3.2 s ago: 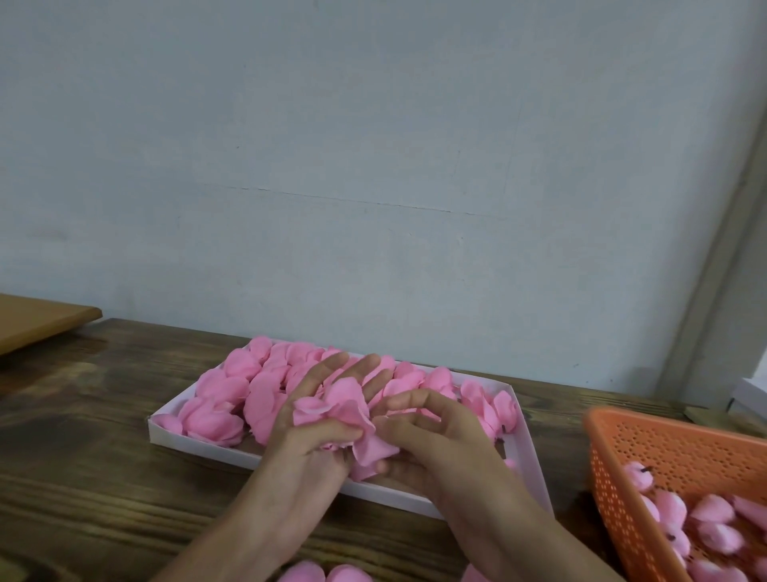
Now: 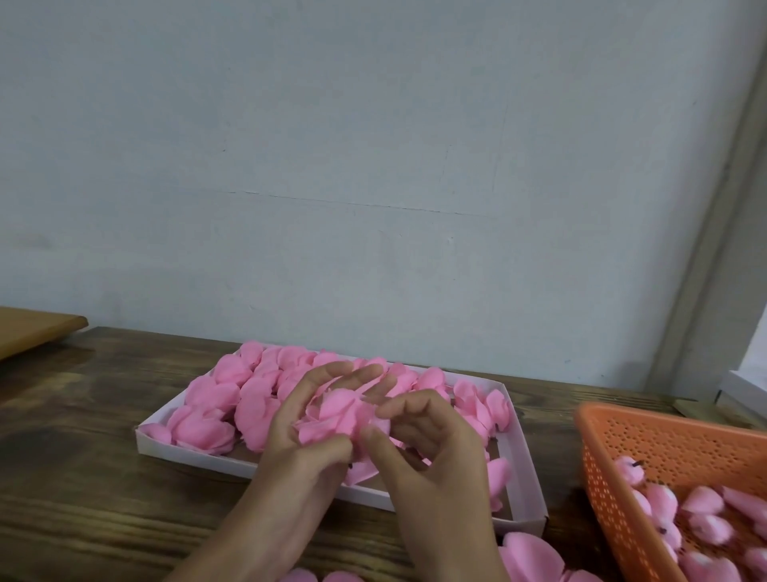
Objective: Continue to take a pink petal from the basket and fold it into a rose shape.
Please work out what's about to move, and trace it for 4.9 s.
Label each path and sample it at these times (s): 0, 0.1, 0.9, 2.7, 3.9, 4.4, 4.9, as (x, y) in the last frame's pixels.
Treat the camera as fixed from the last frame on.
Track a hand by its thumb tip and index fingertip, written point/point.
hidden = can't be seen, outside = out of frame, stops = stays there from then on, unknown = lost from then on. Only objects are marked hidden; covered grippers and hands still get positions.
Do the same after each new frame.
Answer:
pink foam rose: (343, 422) (344, 423) (345, 424) (329, 427) (325, 447) (339, 423) (334, 452)
left hand: (357, 439)/(359, 374) (361, 442)/(359, 377) (357, 442)/(360, 387) (382, 443)/(376, 390) unknown
right hand: (362, 433)/(374, 427) (368, 428)/(377, 422) (362, 444)/(388, 416) (362, 427)/(333, 412) (322, 472)/(340, 430) (330, 452)/(319, 422) (360, 407)/(322, 406)

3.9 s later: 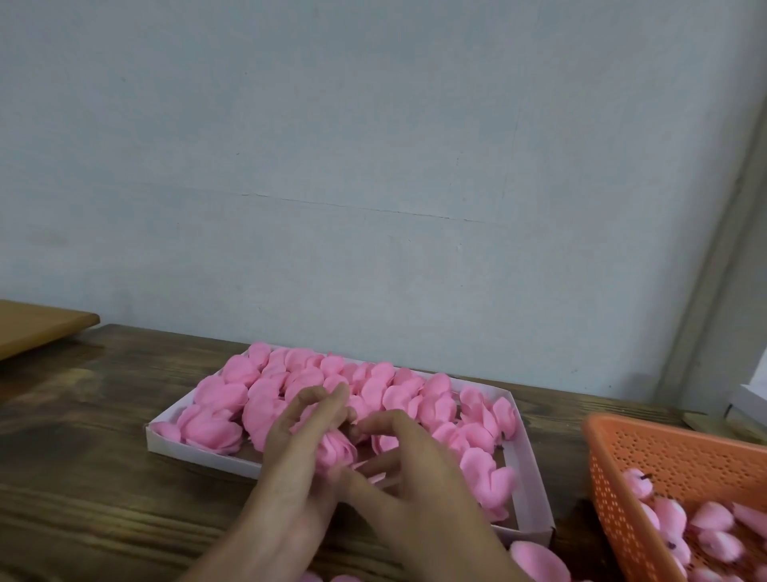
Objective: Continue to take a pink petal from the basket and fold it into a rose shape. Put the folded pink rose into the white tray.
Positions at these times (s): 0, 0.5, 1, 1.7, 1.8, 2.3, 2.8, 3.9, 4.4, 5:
pink foam rose: (334, 450) (346, 426) (340, 455) (321, 440) (310, 436) (327, 437) (311, 418) hidden hidden (220, 430)
right hand: (331, 474)/(349, 434) (340, 455)/(330, 425) (370, 411)/(332, 409) (346, 436)/(345, 445) (342, 440)/(351, 430) (334, 472)/(321, 424) (343, 459)/(335, 393) (393, 399)/(411, 355) (517, 294)/(526, 246) unknown

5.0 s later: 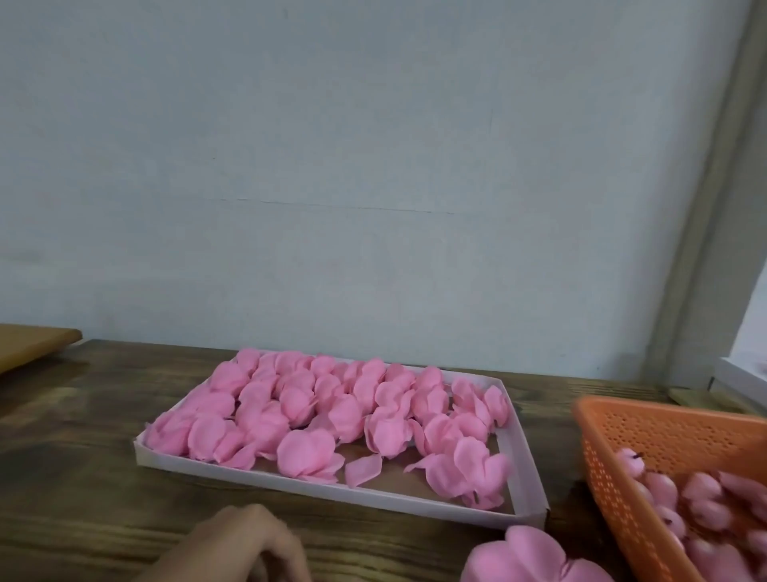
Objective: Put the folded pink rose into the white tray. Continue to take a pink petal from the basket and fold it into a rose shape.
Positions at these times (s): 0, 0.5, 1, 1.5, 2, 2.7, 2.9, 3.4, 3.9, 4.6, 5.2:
pink five-lobed petal piece: hidden hidden hidden hidden (338, 454) (347, 465) (347, 465) (349, 455) (358, 452) (357, 464) (365, 488)
pink flower bud with stem: hidden hidden hidden hidden (406, 384) (401, 408) (388, 422) (380, 432) (380, 438) (376, 442) (379, 447)

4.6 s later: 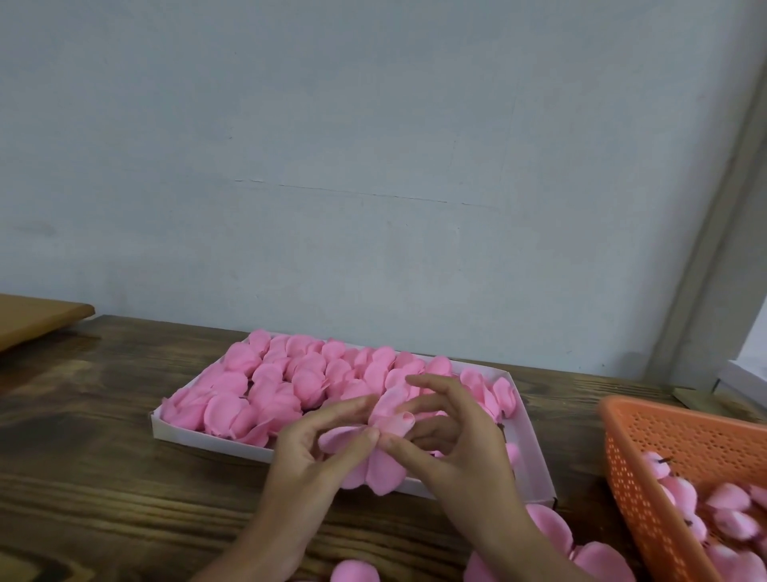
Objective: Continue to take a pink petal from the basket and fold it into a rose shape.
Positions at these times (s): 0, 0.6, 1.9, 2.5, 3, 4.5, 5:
pink five-lobed petal piece: (374, 446) (381, 470) (366, 460) (373, 463) (372, 457) (362, 474) (348, 502)
pink flower bud with stem: (393, 426) (396, 431) (389, 437) (392, 442) (398, 433) (381, 450) (346, 465)
left hand: (375, 432)/(376, 392) (377, 428)/(398, 421) (362, 427)/(364, 415) (374, 425)/(385, 422) (363, 419)/(378, 400) (336, 401)/(374, 416) (328, 399)/(361, 447)
right hand: (379, 443)/(408, 382) (381, 444)/(394, 417) (377, 454)/(379, 429) (375, 462)/(386, 437) (381, 445)/(388, 417) (358, 480)/(401, 446) (355, 482)/(351, 465)

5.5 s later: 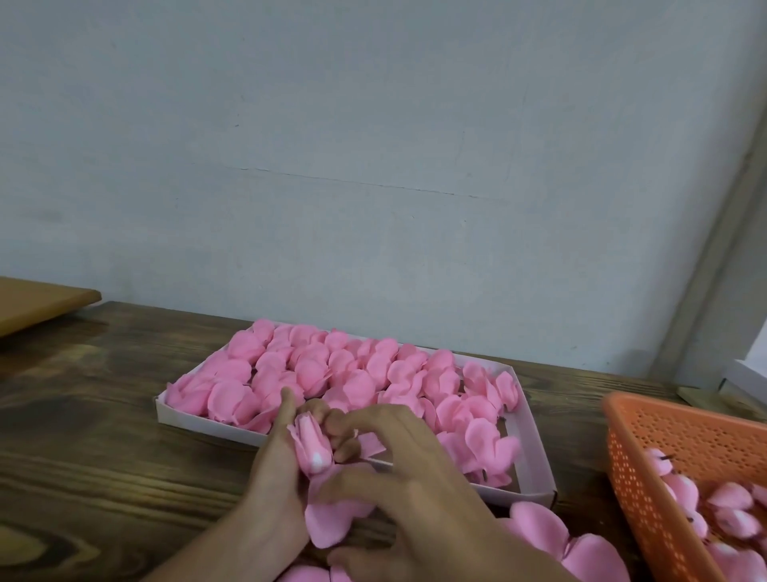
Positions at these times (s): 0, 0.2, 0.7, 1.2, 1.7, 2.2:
pink five-lobed petal piece: (326, 486) (328, 487) (336, 468) (339, 469) (332, 462) (331, 462)
pink flower bud with stem: (312, 444) (313, 446) (332, 448) (337, 452) (329, 445) (307, 435)
left hand: (303, 385)/(344, 412) (321, 378)/(342, 409) (314, 378)/(339, 440) (340, 400)/(350, 439) (322, 377)/(342, 436) (315, 384)/(325, 427)
right hand: (326, 523)/(309, 489) (328, 521)/(309, 485) (323, 480)/(335, 473) (326, 492)/(389, 456) (326, 499)/(384, 438) (348, 487)/(377, 433)

